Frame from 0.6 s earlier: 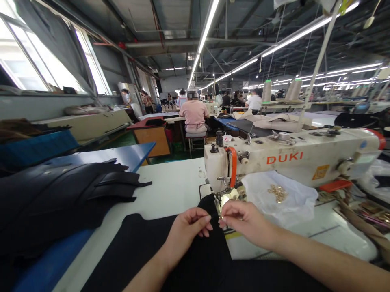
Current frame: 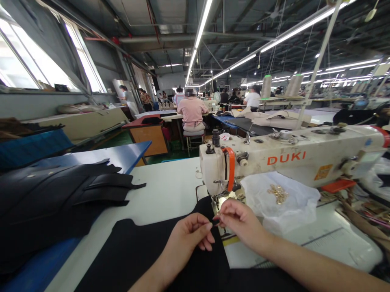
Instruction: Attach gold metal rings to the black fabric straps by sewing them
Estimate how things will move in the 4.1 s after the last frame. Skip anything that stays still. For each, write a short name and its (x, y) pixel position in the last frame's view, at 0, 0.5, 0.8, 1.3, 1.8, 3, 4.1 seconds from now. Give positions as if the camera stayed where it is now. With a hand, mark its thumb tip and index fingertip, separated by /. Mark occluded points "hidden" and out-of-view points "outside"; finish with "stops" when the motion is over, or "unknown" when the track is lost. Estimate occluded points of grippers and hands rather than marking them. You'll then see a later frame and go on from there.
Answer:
small gold metal ring: (218, 217) (217, 218) (215, 216) (213, 222) (215, 224) stops
black fabric panel with strap: (195, 272) (195, 271) (194, 270) (196, 275) (199, 279) (196, 275) (199, 268)
left hand: (214, 224)/(211, 229) (214, 222)/(209, 229) (213, 220)/(208, 228) (212, 228)/(209, 228) (214, 230)/(215, 237) (215, 230)/(213, 235) (213, 226)/(211, 223)
right hand: (218, 218)/(222, 218) (218, 222)/(220, 222) (218, 221)/(219, 221) (220, 226)/(214, 223) (221, 228)/(215, 227) (218, 226)/(218, 227) (214, 226)/(216, 225)

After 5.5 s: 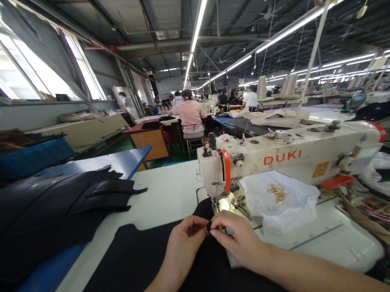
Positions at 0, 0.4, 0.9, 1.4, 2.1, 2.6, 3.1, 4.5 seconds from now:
black fabric panel with strap: (201, 274) (200, 272) (201, 272) (200, 273) (200, 275) (200, 278) (201, 277) outside
left hand: (208, 231)/(208, 226) (210, 228)/(208, 224) (216, 230)/(212, 225) (215, 227)/(212, 228) (215, 233)/(212, 233) (212, 232)/(214, 235) (212, 231)/(214, 233) (210, 233)/(210, 209)
right hand: (212, 232)/(212, 235) (216, 224)/(217, 227) (216, 224)/(217, 227) (215, 226)/(215, 228) (217, 227)/(215, 232) (217, 231)/(213, 233) (217, 232)/(213, 230) (213, 219)/(213, 221)

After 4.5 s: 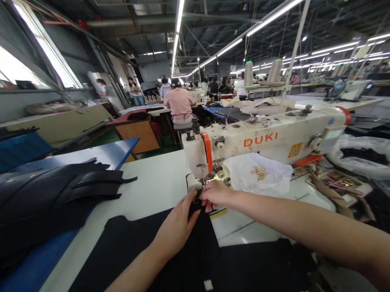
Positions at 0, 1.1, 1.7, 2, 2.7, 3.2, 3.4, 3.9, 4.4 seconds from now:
black fabric panel with strap: (189, 261) (189, 263) (191, 256) (194, 253) (196, 244) (195, 245) stops
left hand: (197, 211)/(197, 191) (200, 200)/(201, 204) (200, 199)/(202, 203) (199, 201)/(200, 208) (199, 201)/(204, 202) stops
right hand: (201, 200)/(200, 201) (213, 204)/(210, 206) (210, 227)/(206, 223) (212, 230)/(209, 227) stops

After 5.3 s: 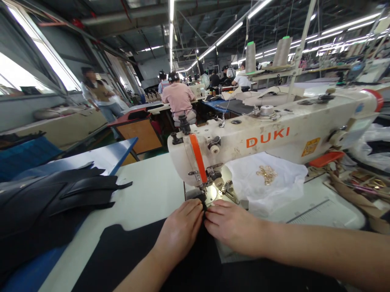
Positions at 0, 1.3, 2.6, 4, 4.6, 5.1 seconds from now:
black fabric panel with strap: (195, 268) (199, 248) (200, 251) (199, 239) (200, 245) (197, 248)
left hand: (201, 213)/(206, 208) (203, 201)/(208, 198) (202, 201)/(207, 197) (201, 199)/(206, 194) stops
right hand: (210, 232)/(207, 228) (212, 214)/(213, 214) (213, 217)/(210, 215) stops

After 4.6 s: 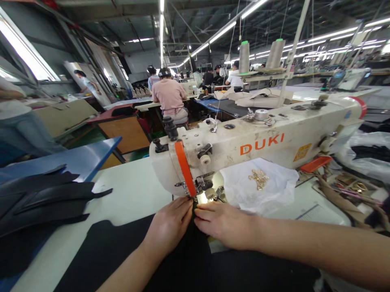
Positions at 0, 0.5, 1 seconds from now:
black fabric panel with strap: (189, 264) (185, 267) outside
left hand: (191, 209)/(196, 204) (191, 208)/(196, 204) (180, 239)/(189, 229)
right hand: (202, 231)/(196, 226) (202, 231)/(198, 226) (194, 268)/(186, 256)

